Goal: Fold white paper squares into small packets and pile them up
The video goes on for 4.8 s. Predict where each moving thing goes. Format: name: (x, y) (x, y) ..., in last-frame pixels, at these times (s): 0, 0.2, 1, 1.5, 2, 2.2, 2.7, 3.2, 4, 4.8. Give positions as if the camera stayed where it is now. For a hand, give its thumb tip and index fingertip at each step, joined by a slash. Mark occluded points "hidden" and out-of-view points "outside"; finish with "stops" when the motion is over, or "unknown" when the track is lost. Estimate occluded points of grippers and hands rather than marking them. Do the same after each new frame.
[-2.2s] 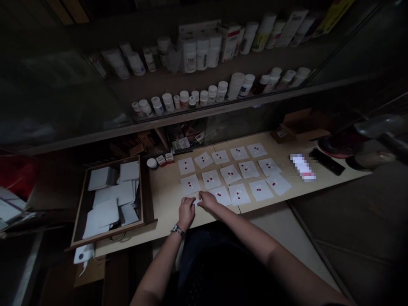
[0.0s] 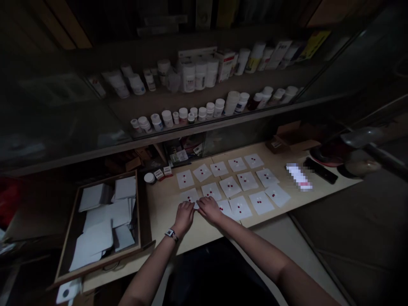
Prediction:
small folded white paper packet: (196, 206) (197, 179) (197, 165) stops
white paper square with red pills: (189, 197) (189, 197) (189, 197) (194, 198) (190, 199) (189, 206) (191, 217) (193, 222) stops
left hand: (193, 209)/(196, 206) (194, 183)/(197, 179) (198, 170)/(198, 167) (193, 207)/(196, 199) (193, 217)/(192, 208) (194, 223)/(194, 216) (195, 235)/(198, 228) (188, 230)/(192, 221) (189, 237)/(193, 225) (190, 233)/(194, 230)
right hand: (197, 210)/(197, 204) (200, 183)/(200, 179) (199, 167)/(198, 167) (208, 193)/(203, 191) (198, 215)/(196, 211) (199, 217)/(199, 215) (202, 224)/(201, 223) (202, 222)/(199, 220) (194, 225)/(191, 221) (201, 224)/(200, 224)

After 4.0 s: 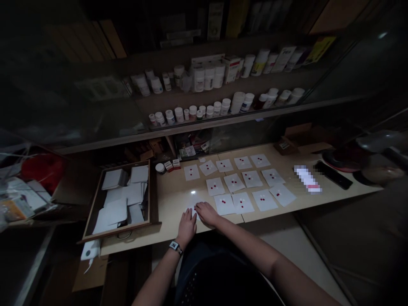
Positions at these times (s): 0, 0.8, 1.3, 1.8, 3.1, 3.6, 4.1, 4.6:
left hand: (192, 223)/(196, 214) (193, 220)/(197, 218) (194, 220)/(196, 218) (195, 221)/(197, 219) (192, 207)/(193, 206) (195, 217)/(198, 208) stops
right hand: (197, 213)/(194, 210) (204, 213)/(202, 213) (203, 216)/(201, 215) (203, 218)/(202, 217) (199, 205)/(199, 206) (199, 205)/(199, 205) (200, 204)/(200, 203) (204, 216)/(200, 207)

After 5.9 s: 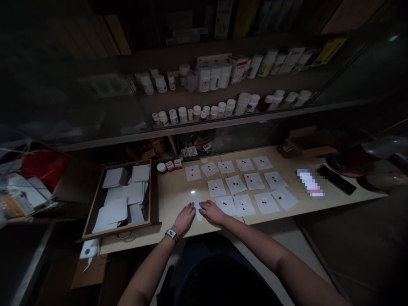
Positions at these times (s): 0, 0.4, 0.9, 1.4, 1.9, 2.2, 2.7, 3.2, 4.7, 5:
left hand: (190, 215)/(196, 209) (193, 215)/(196, 213) (194, 218)/(196, 218) (195, 216)/(197, 215) (196, 218)/(197, 218) (194, 212)/(197, 209) (192, 208)/(191, 200) (192, 209)/(195, 204) (196, 210)/(198, 210) (192, 206)/(190, 198)
right hand: (203, 214)/(199, 212) (202, 213)/(201, 211) (202, 213)/(201, 212) (203, 216)/(201, 213) (202, 217)/(200, 213) (201, 214)/(200, 213) (199, 207)/(199, 207) (200, 207)/(199, 207) (203, 214)/(202, 213) (202, 212)/(196, 207)

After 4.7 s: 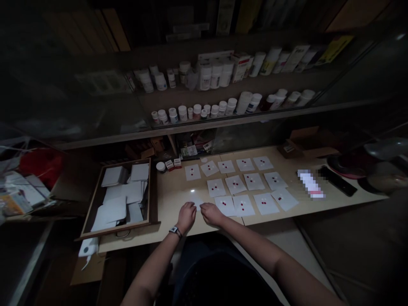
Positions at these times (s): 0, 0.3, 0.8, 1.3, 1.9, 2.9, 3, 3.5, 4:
left hand: (195, 209)/(197, 210) (191, 205)/(189, 197) (190, 205)/(192, 201) (191, 205)/(191, 200) (189, 202)/(193, 200) (192, 205)/(193, 204) (193, 204)/(193, 204) (191, 204)/(194, 205) (194, 210)/(197, 207)
right hand: (202, 214)/(201, 213) (201, 212)/(195, 206) (201, 210)/(195, 206) (200, 210)/(195, 206) (200, 209)/(197, 207) (196, 202)/(195, 200) (196, 203)/(196, 202) (198, 202)/(196, 203) (197, 205)/(196, 205)

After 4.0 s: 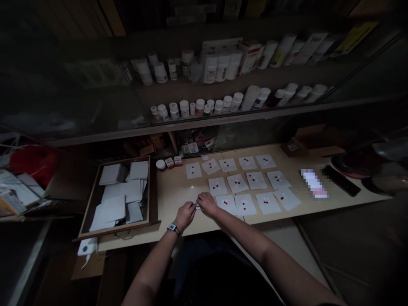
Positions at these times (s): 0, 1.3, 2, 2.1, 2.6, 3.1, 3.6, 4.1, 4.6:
left hand: (195, 209)/(198, 206) (197, 215)/(200, 208) (199, 221)/(201, 210) (199, 222)/(201, 210) (200, 217)/(201, 210) stops
right hand: (198, 204)/(197, 203) (200, 217)/(197, 204) (203, 217)/(199, 205) (203, 217)/(199, 204) (205, 213)/(200, 206) (198, 202)/(196, 199) (196, 199)/(196, 200) (197, 203)/(197, 204) (199, 207)/(200, 208)

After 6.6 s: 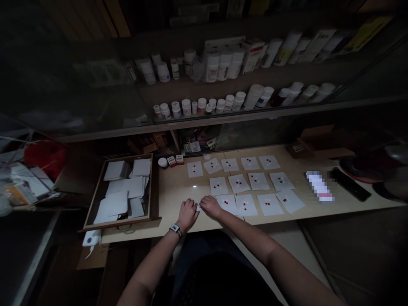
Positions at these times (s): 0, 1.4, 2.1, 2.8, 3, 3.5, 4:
left hand: (199, 210)/(198, 207) (198, 212)/(200, 209) (198, 211)/(199, 209) (198, 211)/(199, 209) (197, 211)/(199, 209) (194, 215)/(198, 209) (197, 222)/(200, 210)
right hand: (200, 206)/(201, 207) (202, 210)/(202, 211) (204, 205)/(204, 206) (197, 217)/(198, 203) (199, 216)/(201, 201) (201, 219)/(199, 205) (204, 206)/(201, 200)

